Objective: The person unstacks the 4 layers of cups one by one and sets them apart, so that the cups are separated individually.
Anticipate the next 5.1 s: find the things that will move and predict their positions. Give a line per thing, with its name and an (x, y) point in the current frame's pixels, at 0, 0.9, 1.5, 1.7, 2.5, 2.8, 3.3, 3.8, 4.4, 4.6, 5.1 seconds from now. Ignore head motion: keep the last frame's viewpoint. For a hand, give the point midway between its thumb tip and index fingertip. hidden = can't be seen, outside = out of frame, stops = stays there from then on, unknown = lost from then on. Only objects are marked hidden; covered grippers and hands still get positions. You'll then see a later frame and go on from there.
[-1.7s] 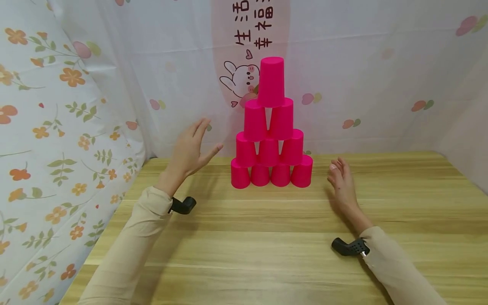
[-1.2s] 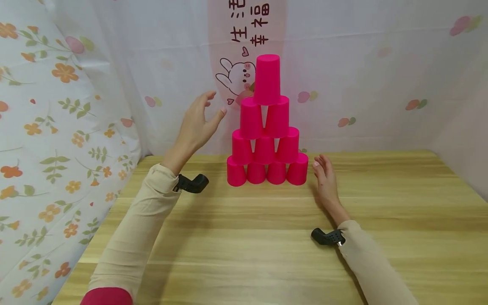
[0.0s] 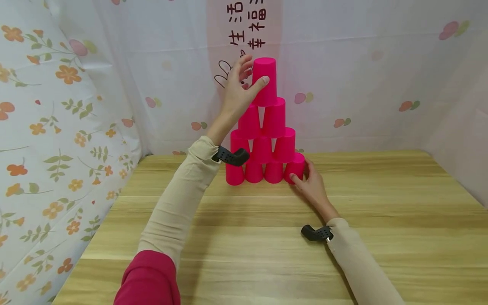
pink plastic cup: (265, 81) (261, 74) (233, 71) (217, 80) (195, 136) (194, 150) (199, 162) (198, 165) (202, 165) (208, 162) (208, 162)
left hand: (261, 68) (261, 63) (230, 61) (215, 71) (193, 130) (191, 144) (196, 156) (195, 159) (193, 150) (198, 135) (236, 109)

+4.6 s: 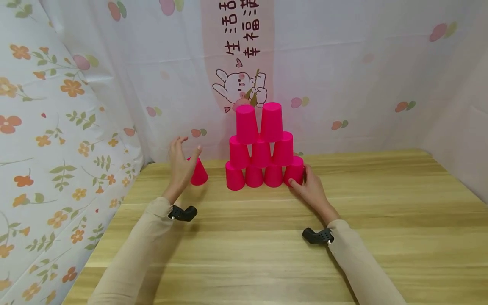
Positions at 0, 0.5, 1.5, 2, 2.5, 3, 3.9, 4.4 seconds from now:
pink plastic cup: (247, 124) (247, 124) (247, 124) (245, 122) (238, 121) (231, 121) (214, 124) (205, 129)
left hand: (197, 142) (232, 115) (249, 116) (246, 114) (239, 114) (232, 113) (213, 117) (203, 122)

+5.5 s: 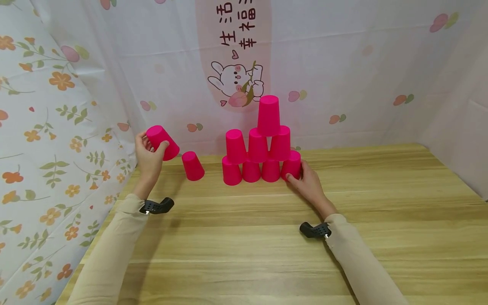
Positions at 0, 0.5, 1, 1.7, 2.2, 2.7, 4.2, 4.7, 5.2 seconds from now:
pink plastic cup: (162, 142) (160, 155) (163, 162) (169, 170) (173, 170) (175, 170) (181, 170) stops
left hand: (161, 135) (157, 148) (160, 157) (165, 165) (170, 166) (172, 167) (191, 124) (222, 115) (242, 109)

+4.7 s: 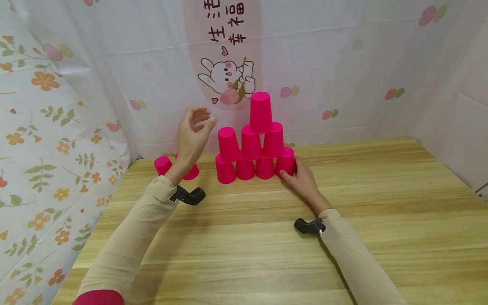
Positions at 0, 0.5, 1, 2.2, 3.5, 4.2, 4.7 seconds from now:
pink plastic cup: (261, 112) (261, 112) (261, 112) (259, 111) (207, 114) (176, 129) (151, 142)
left hand: (212, 113) (233, 107) (252, 103) (259, 106) (205, 108) (172, 123) (146, 137)

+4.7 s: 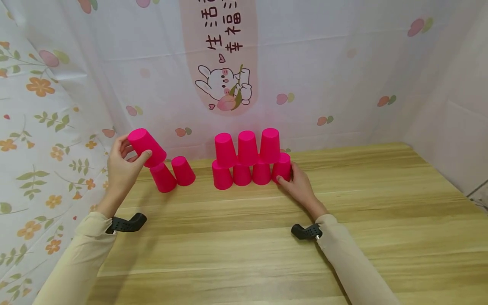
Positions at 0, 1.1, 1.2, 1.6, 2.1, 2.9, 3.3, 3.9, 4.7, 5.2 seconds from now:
pink plastic cup: (147, 147) (133, 171) (132, 172) (135, 175) (140, 179) (144, 183) (145, 183) (149, 177) stops
left hand: (142, 142) (128, 166) (128, 168) (130, 173) (135, 177) (139, 180) (135, 171) (183, 150) (223, 145) (223, 145)

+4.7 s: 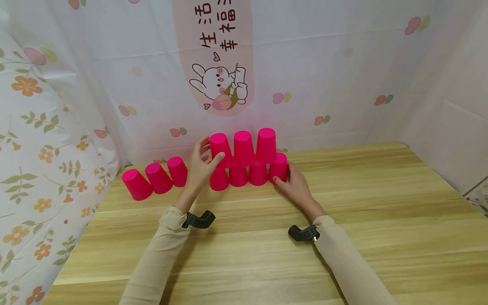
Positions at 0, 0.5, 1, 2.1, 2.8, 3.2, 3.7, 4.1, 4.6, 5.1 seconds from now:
pink plastic cup: (221, 150) (221, 150) (218, 149) (206, 153) (196, 157) (177, 168) (162, 180) (156, 184) (147, 195) (149, 196)
left hand: (218, 145) (219, 145) (216, 146) (206, 149) (192, 153) (174, 164) (158, 178) (153, 185) (142, 191) (146, 194)

